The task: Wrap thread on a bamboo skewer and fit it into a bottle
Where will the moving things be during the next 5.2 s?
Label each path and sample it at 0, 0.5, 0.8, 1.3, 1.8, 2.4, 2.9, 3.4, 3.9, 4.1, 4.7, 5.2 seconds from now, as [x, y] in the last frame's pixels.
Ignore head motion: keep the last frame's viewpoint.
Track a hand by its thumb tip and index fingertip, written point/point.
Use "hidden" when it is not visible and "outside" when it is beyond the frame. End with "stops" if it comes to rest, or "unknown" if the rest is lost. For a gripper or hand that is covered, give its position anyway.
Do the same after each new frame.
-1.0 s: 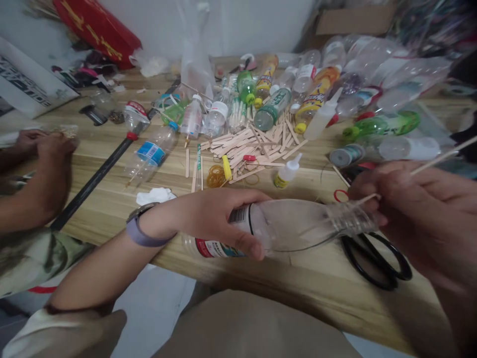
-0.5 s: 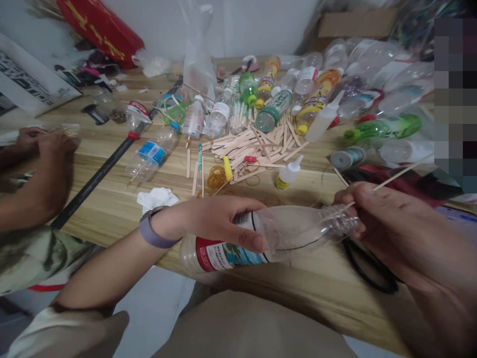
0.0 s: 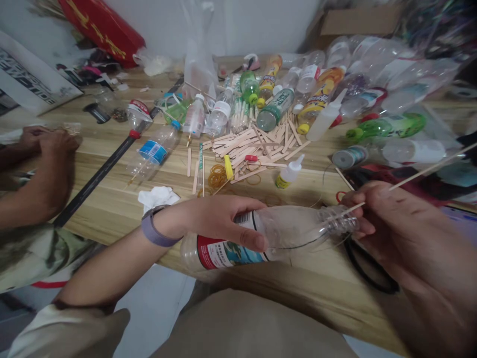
clear plastic bottle with red and blue label: [265, 236] [263, 236] [253, 234] [250, 234] [252, 235] [252, 237] [253, 239] stops
long bamboo skewer: [402, 183] [401, 186] [384, 188] [377, 188] [377, 188] [381, 193] [382, 195] [378, 202] [387, 205] [386, 208] stops
left hand: [274, 255]/[275, 231] [269, 254]/[271, 231] [260, 253]/[263, 231] [256, 252]/[259, 230] [256, 256]/[259, 232] [255, 259]/[259, 233] [257, 263]/[261, 232] [256, 268]/[259, 232] stops
right hand: [360, 192]/[356, 207] [359, 195]/[353, 205] [348, 196]/[343, 207] [341, 199]/[334, 209] [333, 201]/[330, 212] [337, 207]/[334, 216] [340, 205]/[335, 217] [332, 214]/[331, 223] [329, 217]/[332, 229] [336, 215]/[333, 229] [343, 216]/[340, 229] [334, 215]/[334, 229]

